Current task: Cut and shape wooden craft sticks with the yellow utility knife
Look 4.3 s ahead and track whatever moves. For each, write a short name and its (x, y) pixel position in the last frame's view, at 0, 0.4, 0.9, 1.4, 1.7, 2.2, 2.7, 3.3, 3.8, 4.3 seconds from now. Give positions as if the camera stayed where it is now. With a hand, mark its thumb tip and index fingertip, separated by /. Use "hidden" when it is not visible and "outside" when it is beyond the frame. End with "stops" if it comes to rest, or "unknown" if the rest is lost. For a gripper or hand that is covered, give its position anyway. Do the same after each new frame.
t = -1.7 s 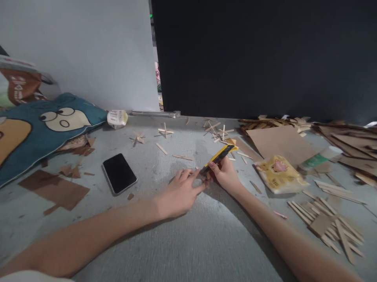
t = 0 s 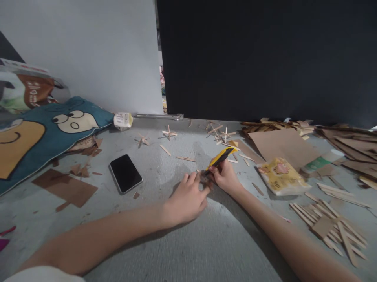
yellow utility knife: (219, 159) (221, 160) (231, 178) (229, 178) (232, 177) (229, 181) (230, 176) (239, 177) (227, 195) (222, 197)
notched wooden craft stick: (202, 179) (203, 179) (203, 177) (203, 177) (203, 176) (203, 177) (203, 176) (195, 180) (190, 161) (193, 168)
left hand: (205, 196)/(209, 187) (201, 195)/(209, 186) (200, 195)/(210, 186) (200, 196)/(208, 188) (200, 196)/(209, 186) (200, 196)/(210, 186) (200, 196)/(210, 187) (190, 177)/(189, 182) (192, 164)/(193, 169) (196, 173)/(197, 174)
right hand: (207, 166)/(213, 164) (205, 166)/(214, 168) (210, 174)/(213, 181) (209, 171)/(215, 180) (210, 170)/(216, 179) (209, 174)/(214, 182) (210, 169)/(214, 177) (216, 163)/(214, 166) (208, 178)/(208, 172) (205, 182)/(202, 180)

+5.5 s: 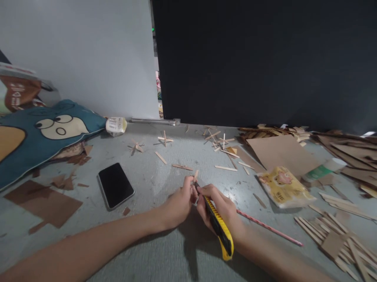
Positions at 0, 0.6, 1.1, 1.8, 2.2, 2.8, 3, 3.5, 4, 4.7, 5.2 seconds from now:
yellow utility knife: (216, 222) (219, 218) (214, 224) (215, 221) (216, 222) (221, 221) (220, 219) (218, 218) (222, 214) (232, 190) (223, 210)
left hand: (193, 198)/(196, 186) (195, 195)/(197, 184) (198, 194)/(196, 182) (195, 198)/(197, 184) (195, 197)/(195, 185) (195, 180)/(191, 184) (195, 181)/(190, 186) (193, 184)/(191, 187) (194, 184)/(191, 188) (192, 181)/(189, 184) (191, 182)/(190, 184)
right hand: (200, 200)/(198, 200) (202, 194)/(200, 192) (199, 201)/(195, 195) (199, 203)/(196, 197) (200, 202)/(193, 194) (202, 199)/(198, 193) (201, 196)/(201, 193) (200, 197)/(199, 194) (201, 191)/(201, 189) (210, 177)/(207, 179) (201, 189)/(200, 186)

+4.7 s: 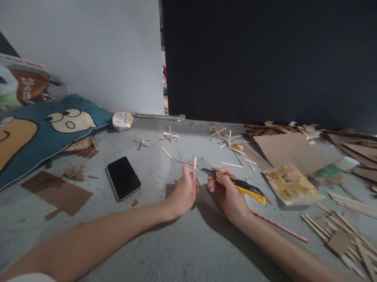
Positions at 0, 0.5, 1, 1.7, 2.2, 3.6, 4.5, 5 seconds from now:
yellow utility knife: (239, 185) (229, 204) (229, 204) (237, 199) (227, 202) (233, 201) (210, 192) (210, 192)
plain wooden craft stick: (232, 165) (232, 165) (232, 165) (232, 165) (232, 165) (232, 165) (230, 164) (215, 165)
left hand: (198, 176)/(194, 179) (197, 177)/(196, 179) (197, 177)/(194, 182) (196, 175)/(195, 176) (199, 174)/(194, 177) (197, 174)/(198, 173) (195, 167)/(192, 177) (194, 170)/(197, 171)
right hand: (216, 172)/(213, 174) (207, 184)/(206, 181) (207, 183)/(206, 182) (212, 178)/(210, 178) (206, 182)/(204, 179) (208, 186)/(206, 187) (227, 166)/(230, 162) (214, 167)/(214, 173)

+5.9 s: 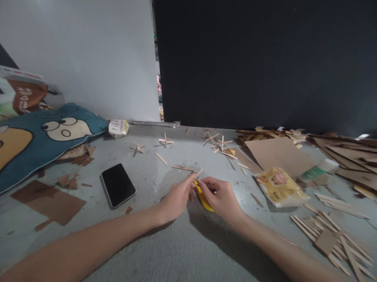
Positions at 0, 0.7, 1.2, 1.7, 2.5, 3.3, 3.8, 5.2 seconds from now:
yellow utility knife: (202, 196) (202, 196) (202, 196) (202, 196) (199, 189) (205, 185) (220, 226) (219, 223)
notched wooden craft stick: (197, 175) (199, 177) (199, 178) (188, 173) (186, 167) (186, 167) (190, 177) (191, 180)
plain wooden craft stick: (199, 182) (200, 184) (199, 184) (196, 185) (219, 181) stops
left hand: (193, 185)/(200, 175) (193, 194)/(202, 178) (192, 195)/(201, 177) (188, 183)/(191, 172) (187, 172)/(185, 178) (187, 171)/(187, 174) (195, 184)/(192, 182) (198, 188)/(196, 187)
right hand: (198, 181)/(197, 193) (197, 185)/(200, 202) (197, 184)/(200, 200) (196, 185)/(202, 202) (197, 192)/(192, 180) (209, 182)/(209, 175) (203, 202)/(198, 200) (205, 202)/(195, 202)

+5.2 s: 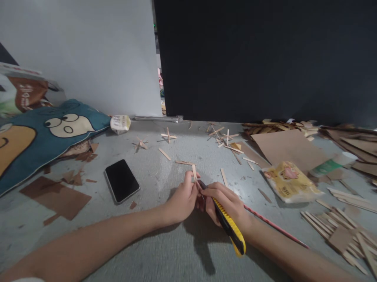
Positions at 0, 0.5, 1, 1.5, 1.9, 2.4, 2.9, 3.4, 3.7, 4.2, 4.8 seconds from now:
yellow utility knife: (226, 220) (225, 220) (227, 219) (234, 215) (226, 217) (227, 214) (235, 209) (227, 214) stops
right hand: (210, 198)/(200, 197) (210, 197)/(200, 197) (207, 195)/(201, 195) (214, 191)/(207, 191) (208, 196)/(200, 195) (205, 193)/(202, 195) (209, 185)/(205, 185) (205, 191)/(201, 186) stops

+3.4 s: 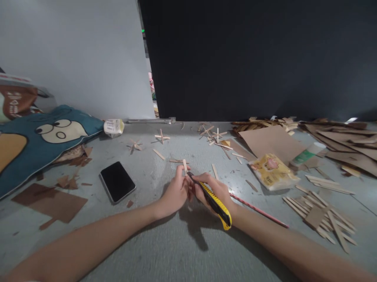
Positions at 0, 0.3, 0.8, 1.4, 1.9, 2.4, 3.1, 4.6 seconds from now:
left hand: (193, 176)/(191, 173) (192, 178)/(192, 174) (193, 177)/(192, 173) (193, 179)/(195, 174) (194, 180)/(196, 176) (194, 181)/(193, 180) (195, 187)/(192, 178) (195, 175)/(191, 180)

